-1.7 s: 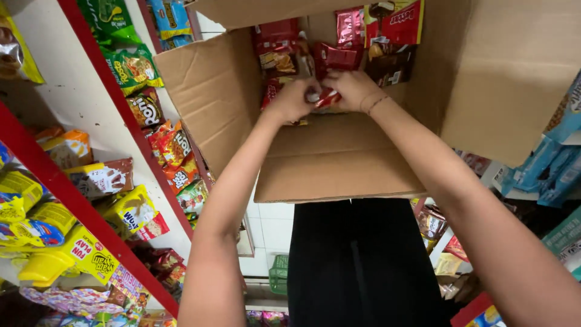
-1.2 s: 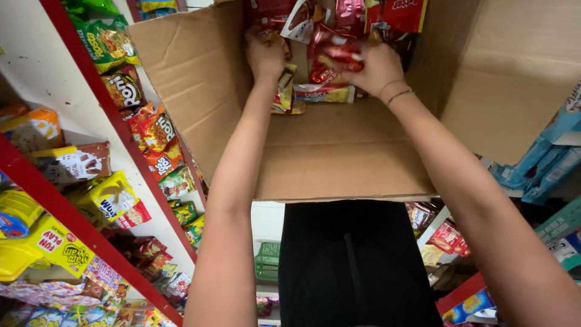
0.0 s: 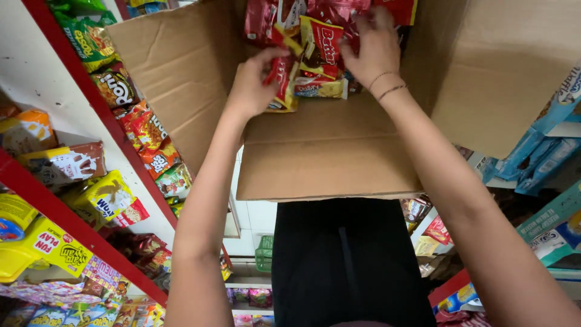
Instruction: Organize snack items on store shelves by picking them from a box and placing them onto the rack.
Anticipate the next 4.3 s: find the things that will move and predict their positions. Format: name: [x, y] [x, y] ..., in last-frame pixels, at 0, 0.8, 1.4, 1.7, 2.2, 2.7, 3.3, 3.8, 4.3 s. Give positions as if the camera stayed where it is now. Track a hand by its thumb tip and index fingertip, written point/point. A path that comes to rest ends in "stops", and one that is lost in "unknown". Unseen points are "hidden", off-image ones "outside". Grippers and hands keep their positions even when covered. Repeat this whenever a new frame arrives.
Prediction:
Crispy Crackers packet: [320, 87] [320, 87] [329, 83] [345, 110] [499, 323] outside outside outside outside
black barcode scanner: hidden hidden hidden hidden [498, 294] [498, 294] outside outside outside
red and yellow Better biscuit packet: [397, 11] [355, 16] [364, 8] [434, 1] hidden hidden hidden hidden hidden
left hand: [277, 81]/[285, 53] [286, 37]/[290, 37] [310, 87]/[312, 79] [321, 117]/[311, 118] outside outside [489, 294]/[518, 299] outside outside
right hand: [342, 47]/[352, 19] [361, 18]/[367, 9] [379, 22]/outside [407, 84]/[381, 77] [524, 298]/[482, 275] outside outside outside outside

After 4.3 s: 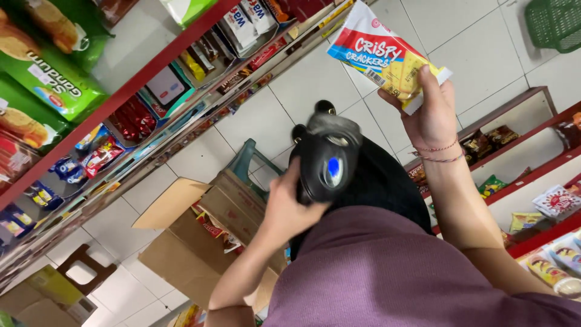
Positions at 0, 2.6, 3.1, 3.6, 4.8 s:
Crispy Crackers packet: [385, 57] outside outside hidden hidden
black barcode scanner: [327, 161] [239, 39] stops
left hand: [331, 187]/[314, 159] outside outside outside [233, 233]/[221, 243]
right hand: [426, 68]/[403, 54] outside outside unknown

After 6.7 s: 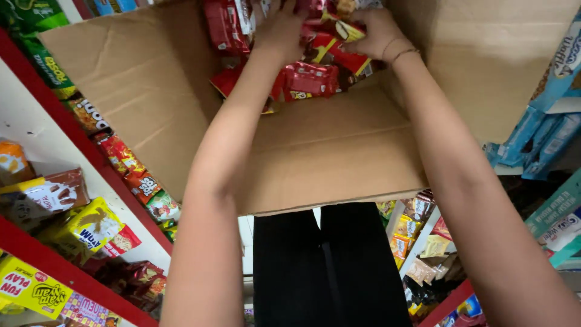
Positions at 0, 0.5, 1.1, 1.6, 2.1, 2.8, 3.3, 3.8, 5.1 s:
white and brown Gery Malkist packet: [356, 7] [354, 9] [366, 7] [426, 298] outside outside outside outside hidden
left hand: [297, 49]/[307, 6] [290, 66]/[275, 44] [319, 57]/outside [359, 291]/[338, 301] outside outside outside outside outside
right hand: [345, 48]/[349, 23] [363, 15]/[364, 8] [362, 19]/outside [500, 299]/[511, 289] outside outside outside outside outside

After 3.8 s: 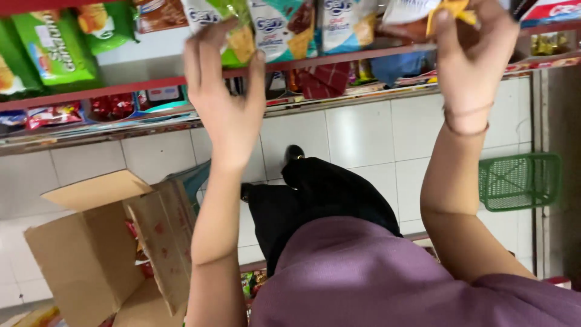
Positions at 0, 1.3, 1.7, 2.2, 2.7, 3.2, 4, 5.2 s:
red and orange Malkist cracker packet: hidden hidden hidden hidden hidden hidden [158, 239] [82, 287]
red and yellow Better biscuit packet: [149, 218] [149, 218] [149, 218] [142, 224] [140, 228] [143, 211] [132, 211] outside
left hand: [256, 54]/[235, 36] [178, 239]/[161, 228] [139, 275]/[127, 276] [172, 250]/[155, 245] [161, 249]/[158, 247] [169, 251]/[171, 253] [157, 241]/[163, 240] [47, 315]/[40, 316]
right hand: [439, 13]/[441, 10] [242, 117]/[240, 112] [97, 260]/[82, 258] [146, 227]/[138, 221] [177, 233]/[167, 240] [160, 211]/[165, 207] [156, 205]/[158, 204] [91, 294]/[78, 286]

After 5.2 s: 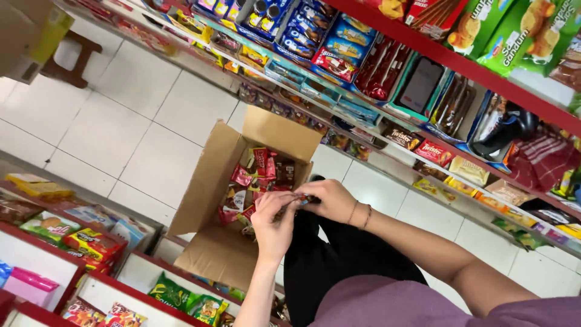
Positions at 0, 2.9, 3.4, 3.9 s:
red and orange Malkist cracker packet: [302, 198] outside outside hidden

